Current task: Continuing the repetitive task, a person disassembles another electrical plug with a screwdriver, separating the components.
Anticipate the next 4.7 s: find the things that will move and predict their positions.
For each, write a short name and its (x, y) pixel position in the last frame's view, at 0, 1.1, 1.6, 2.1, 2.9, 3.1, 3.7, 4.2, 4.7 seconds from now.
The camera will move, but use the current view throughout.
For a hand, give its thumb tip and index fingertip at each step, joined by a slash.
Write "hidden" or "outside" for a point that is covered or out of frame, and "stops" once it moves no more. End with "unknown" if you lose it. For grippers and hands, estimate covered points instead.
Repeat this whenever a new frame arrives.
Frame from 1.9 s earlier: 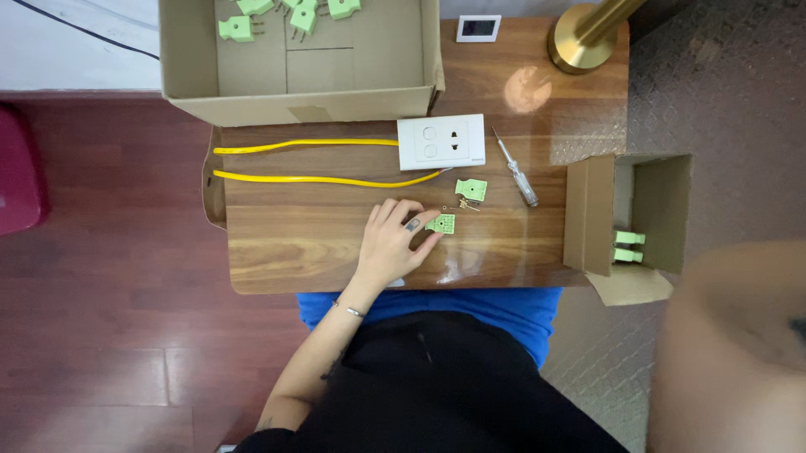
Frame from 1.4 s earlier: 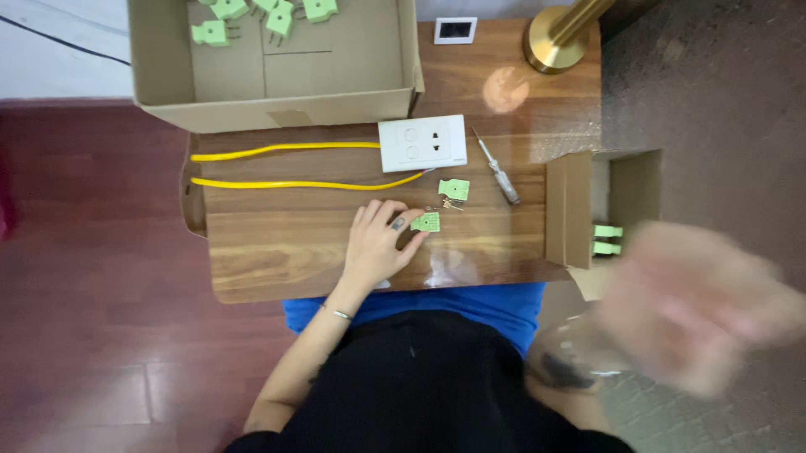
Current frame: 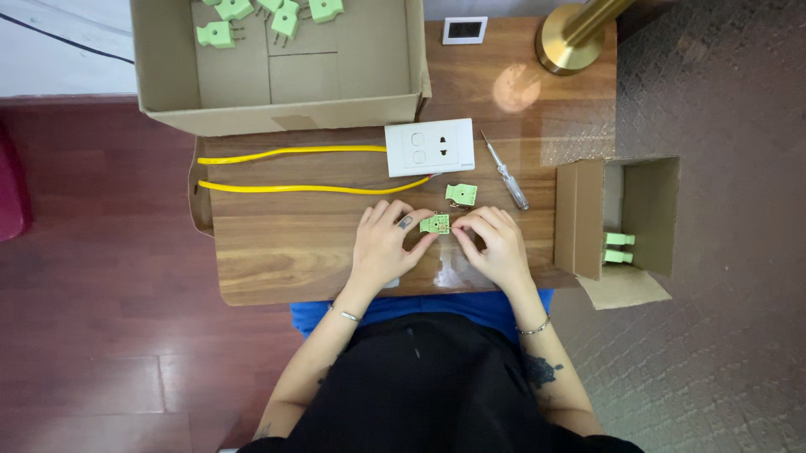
right hand: (455, 229)/(455, 229) (468, 216)/(463, 214) (464, 219)/(459, 217) (467, 218)/(466, 218) (455, 219)/(455, 222) (457, 219)/(455, 221) (457, 219)/(455, 222) (456, 218)/(455, 221) (479, 214)/(467, 212)

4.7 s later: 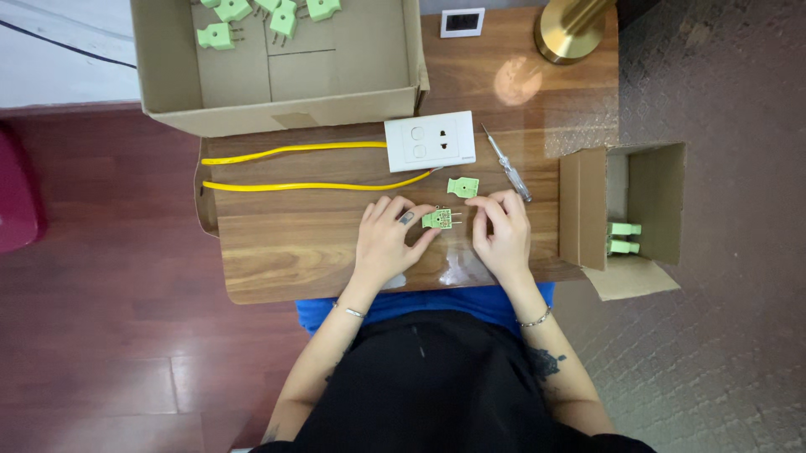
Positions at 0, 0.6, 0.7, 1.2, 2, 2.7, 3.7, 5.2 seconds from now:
green plug housing cover: (463, 187) (460, 187) (460, 187) (463, 189) (468, 183) (463, 195) (438, 218) (436, 222)
right hand: (481, 207)/(469, 205) (475, 195)/(466, 187) (472, 195)/(465, 185) (467, 200)/(466, 188) (476, 193)/(477, 171) (464, 206)/(470, 186) (443, 228)/(443, 210) (446, 230)/(444, 220)

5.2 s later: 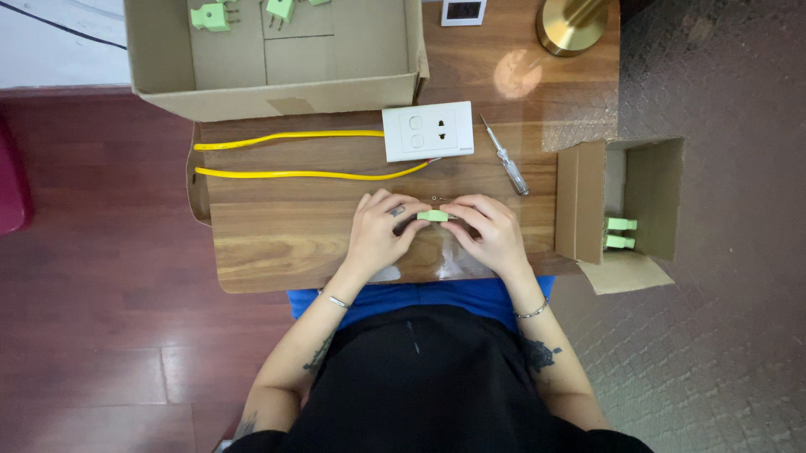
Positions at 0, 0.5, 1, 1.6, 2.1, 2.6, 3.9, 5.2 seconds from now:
small metal nut: (435, 199) (435, 199) (435, 199) (431, 198) (418, 199) (419, 199) hidden hidden
left hand: (427, 220)/(429, 210) (424, 221)/(428, 213) (431, 225)/(432, 214) (414, 206)/(422, 206) (413, 204)/(416, 197) (415, 199)/(413, 197) (433, 217)/(433, 209) (420, 220)/(431, 217)

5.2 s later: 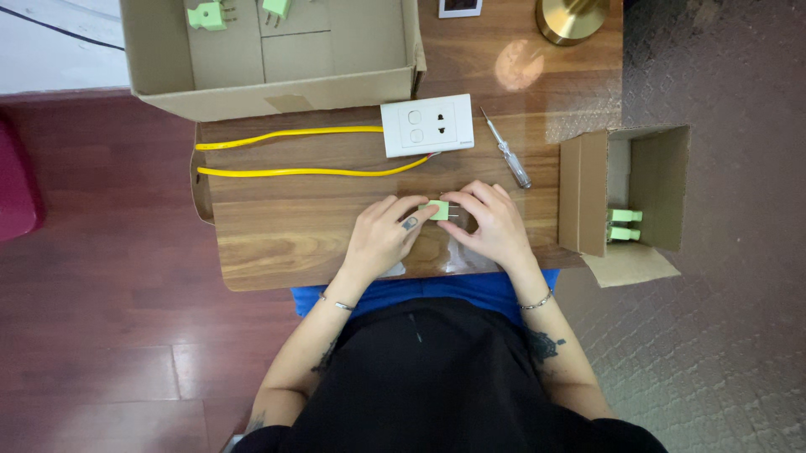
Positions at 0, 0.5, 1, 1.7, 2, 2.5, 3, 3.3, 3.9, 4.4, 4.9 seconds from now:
green plug housing base: (437, 210) (442, 209) (429, 182) (431, 183) (431, 187) (431, 190) (435, 186) (433, 183) stops
clear-handled screwdriver: (505, 150) (505, 150) (505, 150) (505, 150) (505, 150) (505, 150) (505, 150) (506, 157) (471, 213) (469, 213) (464, 210)
left hand: (420, 216)/(431, 212) (427, 215)/(435, 207) (427, 195)/(424, 182) (429, 196)/(425, 185) (431, 200)/(427, 189) (434, 205)/(434, 195) (431, 199)/(430, 189) (431, 195)/(428, 186) stops
right hand: (441, 223)/(443, 199) (448, 215)/(447, 195) (450, 195)/(448, 192) (455, 185)/(452, 188) (445, 188)/(443, 191) (439, 190)/(436, 190) (507, 167)/(522, 158) (509, 174)/(521, 173) (479, 221)/(480, 217) (475, 221)/(476, 217) (472, 221)/(474, 216)

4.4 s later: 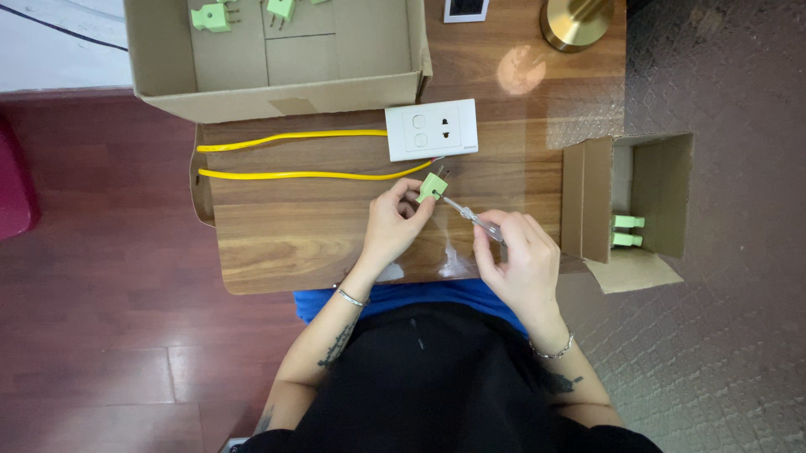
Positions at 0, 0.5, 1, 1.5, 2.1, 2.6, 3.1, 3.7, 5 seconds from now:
right hand: (479, 226)/(481, 222) (476, 226)/(478, 221) (478, 218)/(479, 202) (478, 218)/(480, 202) (478, 219)/(482, 200) (476, 221)/(477, 208) (471, 216)/(477, 203) (476, 217)/(482, 214) (474, 218)/(484, 215)

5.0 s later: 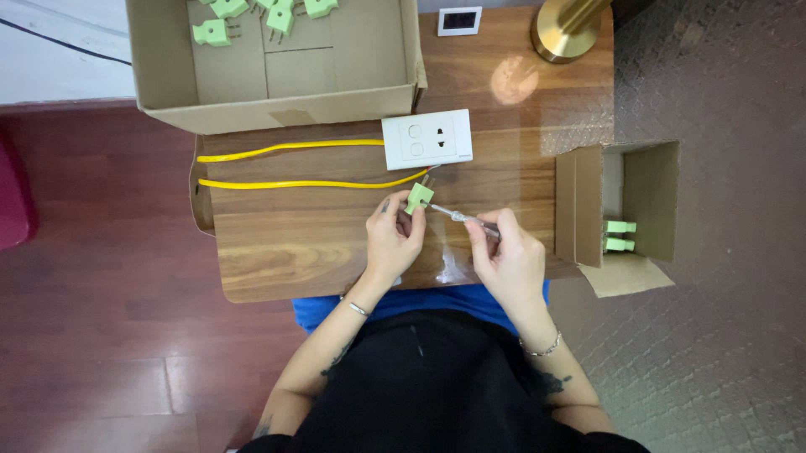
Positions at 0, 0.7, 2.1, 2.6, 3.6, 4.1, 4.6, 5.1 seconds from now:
green plug housing base: (419, 198) (423, 199) (420, 202) (421, 199) (424, 199) (423, 204) (516, 198) hidden
clear-handled screwdriver: (462, 219) (464, 222) (460, 224) (460, 223) (511, 194) (497, 165) stops
left hand: (416, 209)/(414, 196) (420, 212)/(418, 197) (416, 214)/(417, 201) (418, 211)/(419, 198) (420, 209)/(420, 199) (423, 214)/(418, 201) (520, 214)/(514, 191) (625, 214)/(645, 210)
right hand: (469, 226)/(479, 223) (474, 234)/(472, 230) (462, 227)/(480, 232) (465, 234)/(472, 228) (508, 204)/(524, 213) (493, 178)/(505, 182) (500, 180)/(515, 168) (516, 172)/(521, 165)

